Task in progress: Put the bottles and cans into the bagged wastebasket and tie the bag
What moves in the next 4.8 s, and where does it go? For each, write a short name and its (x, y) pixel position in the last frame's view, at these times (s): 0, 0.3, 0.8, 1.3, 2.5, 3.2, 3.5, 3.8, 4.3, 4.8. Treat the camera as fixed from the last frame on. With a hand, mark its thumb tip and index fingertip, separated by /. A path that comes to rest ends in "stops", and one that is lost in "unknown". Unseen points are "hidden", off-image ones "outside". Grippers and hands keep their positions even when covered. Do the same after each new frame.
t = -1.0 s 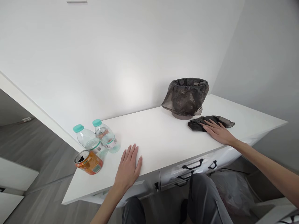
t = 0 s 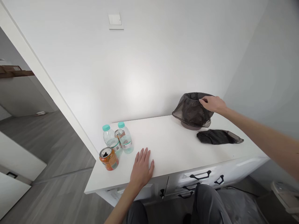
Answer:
mauve plastic wastebasket: (194, 113) (192, 114) (174, 123) (166, 137) (172, 138) stops
translucent black trash bag: (193, 110) (190, 111) (172, 123) (167, 137) (188, 128) stops
clear bottle with teal cap: (126, 139) (126, 139) (126, 139) (126, 139) (126, 139) (158, 99) (166, 119) (162, 125) hidden hidden
left hand: (152, 161)/(151, 151) (152, 162)/(151, 151) (151, 161)/(150, 151) (149, 162)/(151, 152) (129, 121)/(124, 113) (165, 84)/(160, 72) (179, 110)/(176, 105) (168, 123)/(168, 120) (171, 109)/(165, 107) (136, 111)/(132, 106)

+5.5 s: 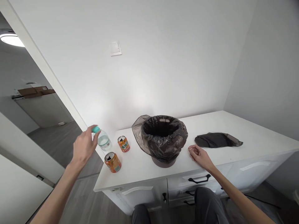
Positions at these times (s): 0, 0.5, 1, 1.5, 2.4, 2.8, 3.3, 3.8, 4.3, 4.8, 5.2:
clear bottle with teal cap: (133, 137) (151, 118) (169, 126) hidden hidden hidden hidden hidden hidden hidden hidden
orange soda can: (113, 162) (113, 162) (113, 162) (113, 162) (150, 134) (162, 124) (163, 133) (163, 133) (163, 133) hidden hidden
orange soda can: (124, 144) (124, 144) (124, 144) (124, 144) (124, 144) (124, 144) (124, 144) (121, 129) (162, 121) (165, 132) (165, 132)

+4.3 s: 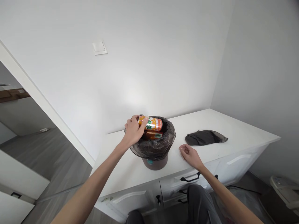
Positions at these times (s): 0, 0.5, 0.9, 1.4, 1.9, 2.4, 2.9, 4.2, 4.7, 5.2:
orange soda can: (150, 124) (154, 134) stops
left hand: (145, 117)/(140, 117) (115, 128)/(117, 126) (121, 164)/(117, 158) stops

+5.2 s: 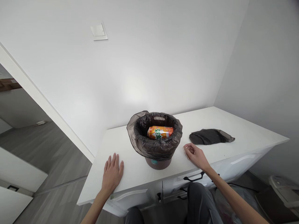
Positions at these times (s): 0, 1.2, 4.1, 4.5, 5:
translucent black trash bag: (155, 138) (156, 133) (109, 180) (108, 174) (99, 170)
orange soda can: hidden hidden (118, 172) (121, 166) (114, 161)
orange soda can: (160, 133) (160, 133) (132, 182) (134, 174) (123, 169)
left hand: (122, 164)/(118, 155) (133, 122)/(134, 121) (70, 128)/(66, 118) (64, 124)/(60, 114) (54, 125)/(50, 119)
right hand: (185, 148)/(185, 149) (183, 125)/(182, 129) (138, 186)/(136, 183) (145, 169)/(144, 185) (143, 163)/(140, 169)

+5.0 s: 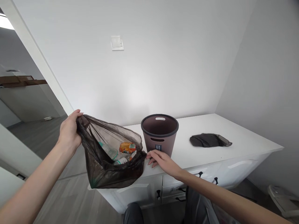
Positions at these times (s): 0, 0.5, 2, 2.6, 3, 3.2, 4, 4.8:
mauve plastic wastebasket: (160, 136) (160, 134) (180, 121) stops
translucent black trash bag: (113, 156) (113, 156) (126, 148) (142, 152) (145, 155) (146, 153) (143, 153) (151, 162)
orange soda can: (128, 147) (129, 148) (135, 145) hidden hidden hidden hidden hidden
left hand: (84, 115)/(81, 110) (86, 118)/(83, 113) (89, 120)/(85, 115) (98, 139)/(98, 134) (101, 143)/(95, 151) (96, 137)/(94, 138) (89, 133)/(90, 138) (104, 130)/(100, 139)
right hand: (151, 151)/(147, 158) (145, 154)/(145, 142) (159, 128)/(159, 128) (185, 130)/(186, 131) (192, 131)/(194, 134) (194, 125)/(195, 127) (191, 131)/(198, 137) (194, 120)/(186, 127)

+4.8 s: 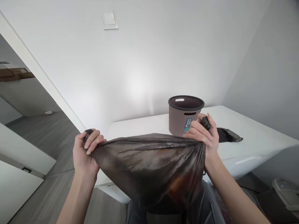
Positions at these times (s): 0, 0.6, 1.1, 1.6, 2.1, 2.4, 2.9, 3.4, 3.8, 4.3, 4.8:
translucent black trash bag: (153, 171) (132, 195) (132, 219) (135, 210) (156, 203) (164, 206) outside outside outside (164, 187) (151, 154)
left hand: (92, 130)/(89, 141) (123, 146)/(131, 146) (133, 170)/(136, 153) (84, 146)/(96, 149) (112, 136)/(111, 145) (123, 134)/(120, 140) (91, 153)/(70, 165) (65, 206)/(19, 220) (103, 177)/(81, 203) (153, 134)/(145, 142) (145, 121)/(143, 122)
right hand: (208, 116)/(197, 124) (123, 182)/(133, 141) (115, 165)/(120, 171) (169, 142)/(168, 131) (190, 142)/(188, 134) (193, 143)/(188, 136) (238, 196)/(185, 161) outside/(167, 188) (214, 177)/(195, 183) (153, 123)/(161, 133) (140, 131)/(149, 137)

